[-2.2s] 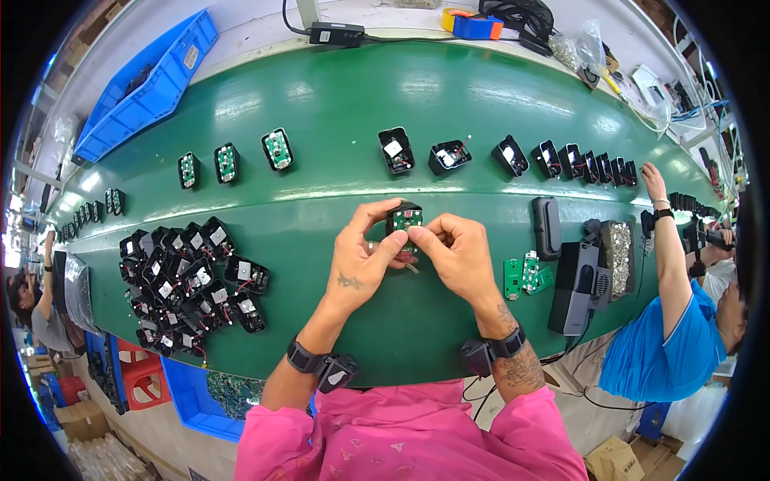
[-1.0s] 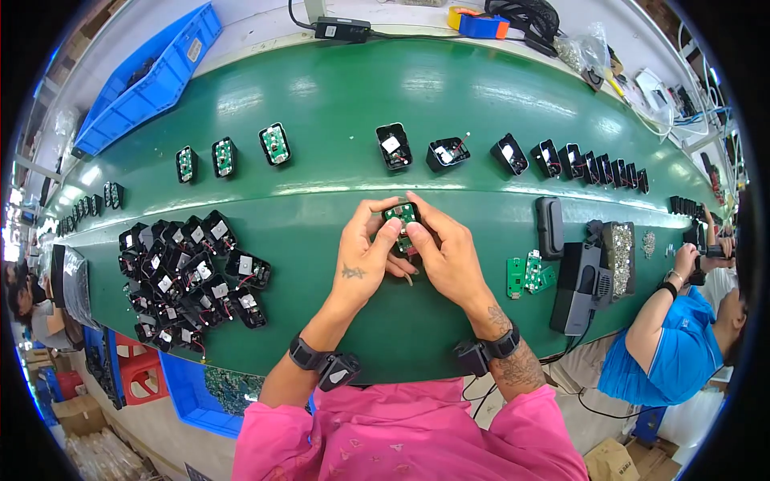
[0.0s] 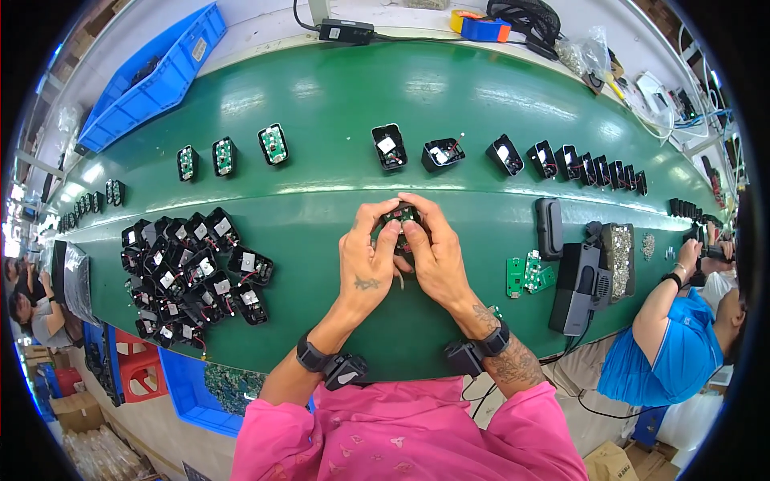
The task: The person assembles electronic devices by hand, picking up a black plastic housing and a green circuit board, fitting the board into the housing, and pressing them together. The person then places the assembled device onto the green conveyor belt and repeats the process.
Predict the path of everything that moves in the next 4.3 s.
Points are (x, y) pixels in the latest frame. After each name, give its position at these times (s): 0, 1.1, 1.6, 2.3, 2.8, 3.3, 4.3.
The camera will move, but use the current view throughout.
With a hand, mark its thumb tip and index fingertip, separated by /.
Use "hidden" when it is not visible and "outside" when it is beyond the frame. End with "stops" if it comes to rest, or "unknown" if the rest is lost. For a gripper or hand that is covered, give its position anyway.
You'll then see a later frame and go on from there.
black housing with green circuit board: (401, 225) (382, 206) (323, 140) (311, 142) stops
black plastic housing: (389, 147) (389, 147) (389, 147) (402, 204) (408, 235) (400, 253) (405, 242)
green circuit board: (513, 277) (513, 277) (513, 277) (504, 256) (446, 213) (418, 221) (415, 242)
left hand: (395, 224)/(394, 206) (361, 197)/(384, 199) (318, 133)/(312, 114) (400, 200)/(406, 181) (418, 229)/(426, 237) (419, 234)/(429, 252) (412, 247)/(414, 207)
right hand: (408, 225)/(403, 197) (402, 239)/(399, 205) (462, 196)/(458, 184) (500, 274)/(502, 243) (449, 202)/(452, 191) (439, 231)/(441, 215) (433, 236)/(421, 221)

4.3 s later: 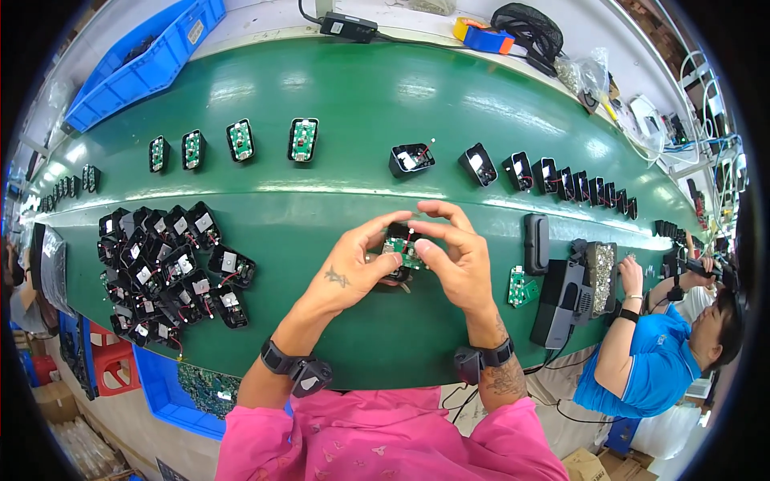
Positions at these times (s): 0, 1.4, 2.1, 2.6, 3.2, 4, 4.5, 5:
black plastic housing: (396, 253) (398, 219) (397, 220) (397, 230) (407, 228) (392, 238) (408, 245) (398, 261)
green circuit board: (403, 251) (406, 236) (405, 234) (411, 233) (403, 255) (394, 240) (410, 253) (355, 191)
left hand: (399, 256)/(403, 214) (391, 245)/(401, 198) (394, 243)/(401, 203) (391, 257)/(398, 203) (381, 242)/(405, 205) (385, 231)/(392, 215) (401, 251)/(405, 226) (403, 281)/(407, 217)
right hand: (422, 246)/(411, 230) (415, 249)/(417, 244) (414, 241)/(419, 238) (420, 237)/(417, 236) (409, 249)/(412, 268) (399, 252)/(404, 207) (397, 272)/(406, 215) (410, 270)/(399, 233)

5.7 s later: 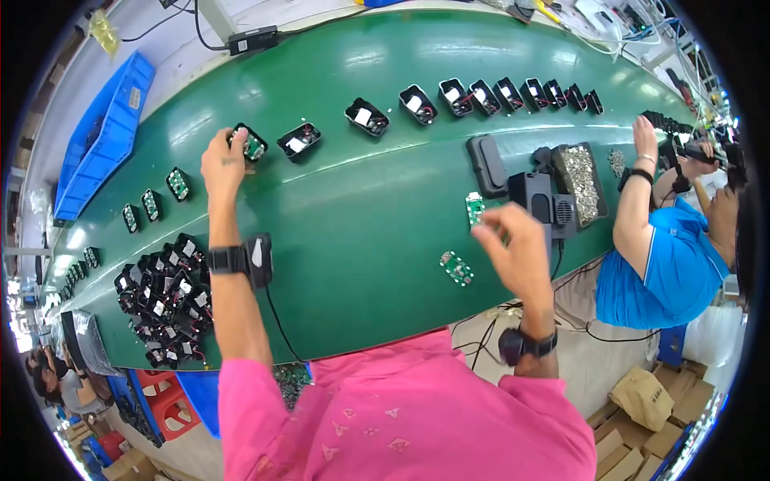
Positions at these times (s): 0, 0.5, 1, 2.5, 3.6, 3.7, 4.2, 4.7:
black plastic housing: (249, 143) (230, 145) stops
black plastic housing: (300, 141) (311, 143) (358, 235) (310, 229) (300, 207) (299, 213) (300, 223) (305, 219)
green circuit board: (250, 144) (231, 144) stops
green circuit board: (456, 268) (457, 265) (383, 252) (329, 239) (310, 223) (307, 229) (313, 228) (323, 223)
left hand: (242, 131)/(232, 133) (319, 162)/(300, 131) (374, 269)/(361, 217) (339, 256)/(337, 224) (321, 241)/(311, 197) (320, 247)/(314, 201) (319, 254)/(319, 209) (318, 254)/(312, 196)
right hand: (475, 232)/(484, 215) (455, 273)/(465, 265) (391, 264)/(389, 241) (352, 232)/(352, 221) (340, 242)/(342, 235) (342, 246)/(344, 243) (338, 248)/(343, 247) (354, 226)/(355, 234)

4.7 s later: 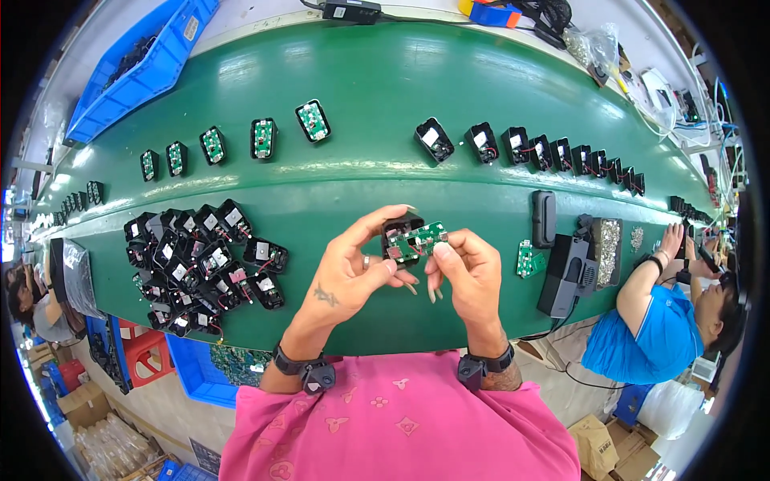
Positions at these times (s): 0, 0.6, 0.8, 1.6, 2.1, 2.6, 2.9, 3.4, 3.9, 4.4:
black plastic housing: (402, 234) (409, 235) (410, 230) (410, 239) (424, 258) (419, 239) (410, 222) (460, 285) (386, 188) (326, 134)
green circuit board: (416, 242) (407, 262) (409, 256) (412, 246) (426, 272) (421, 253) (410, 231) (372, 185) (346, 154) (327, 132)
left hand: (395, 265)/(399, 206) (405, 257)/(412, 215) (395, 250)/(405, 206) (398, 239)/(395, 210) (413, 267)/(423, 232) (400, 242)/(395, 210) (389, 223)/(388, 196) (428, 269)/(433, 239) (360, 181)/(381, 183) (310, 125)/(307, 117)
right hand: (433, 247)/(429, 253) (415, 262)/(421, 272) (415, 260)/(417, 273) (411, 260)/(417, 227) (407, 283)/(408, 253) (419, 250)/(424, 211) (409, 223)/(404, 195) (421, 274)/(446, 258) (421, 219)/(425, 176) (445, 255)/(448, 240)

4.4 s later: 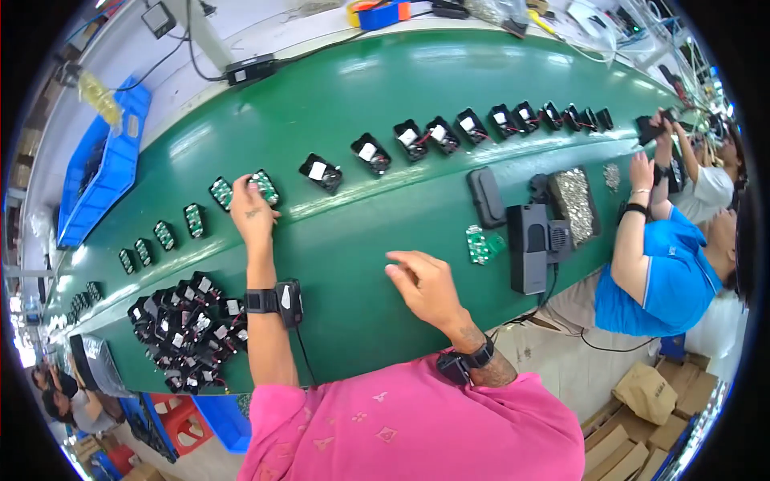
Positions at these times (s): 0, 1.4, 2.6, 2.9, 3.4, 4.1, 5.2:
black plastic housing: (263, 189) (241, 197) stops
black plastic housing: (321, 172) (347, 255) (328, 241) (329, 248) (339, 257) (355, 256) (359, 247)
green circuit board: (263, 188) (241, 195) stops
green circuit board: (476, 244) (377, 262) (356, 259) (355, 267) (357, 274) (363, 262) (363, 250)
left hand: (252, 185)/(249, 176) (370, 276)/(375, 269) (347, 269)/(330, 233) (346, 277)/(331, 240) (348, 284)/(342, 247) (361, 283)/(350, 237) (353, 260)/(349, 231)
right hand: (396, 268)/(397, 252) (394, 258)/(385, 246) (369, 272)/(370, 271) (369, 279)/(372, 280) (371, 285)/(377, 286) (370, 263)/(371, 265) (372, 259)/(386, 269)

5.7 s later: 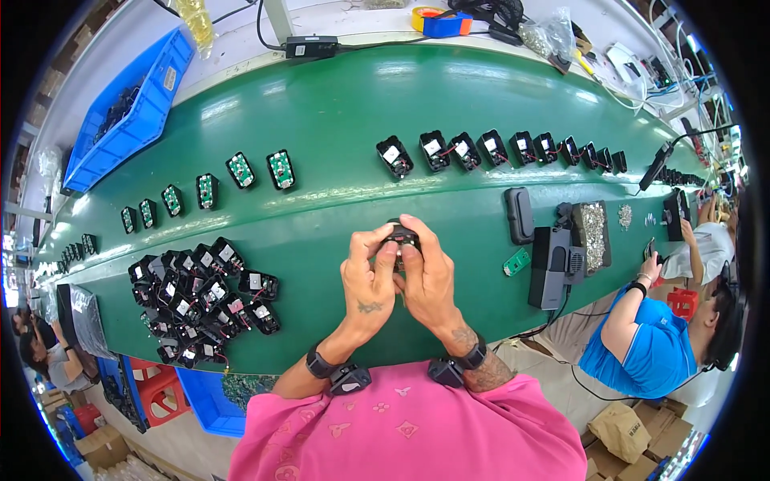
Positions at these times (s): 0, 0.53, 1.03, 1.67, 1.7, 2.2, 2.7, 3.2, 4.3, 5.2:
black plastic housing: (401, 240) (326, 158) (320, 154) stops
black plastic housing: (395, 156) (395, 156) (400, 158) (425, 230) (422, 233) (397, 251) (410, 255) (424, 264) (419, 233) (433, 238)
green circuit board: (401, 247) (326, 156) (320, 153) stops
green circuit board: (515, 262) (515, 262) (504, 259) (424, 261) (422, 262) (442, 268) (426, 276) (420, 269) (423, 250) (431, 254)
left hand: (390, 244)/(387, 229) (319, 153)/(315, 141) (397, 180)/(396, 142) (417, 266)/(427, 245) (415, 269)/(424, 248) (408, 268)/(409, 264) (416, 277)/(418, 270) (421, 274)/(420, 237) (415, 257)/(409, 216) (422, 263)/(430, 222)
right hand: (404, 246)/(405, 217) (450, 243)/(459, 226) (514, 274)/(516, 259) (430, 260)/(424, 263) (428, 261)/(423, 265) (458, 259)/(451, 258) (436, 261)/(432, 260) (430, 264)/(434, 253) (436, 259)/(440, 256) (439, 266)/(442, 263)

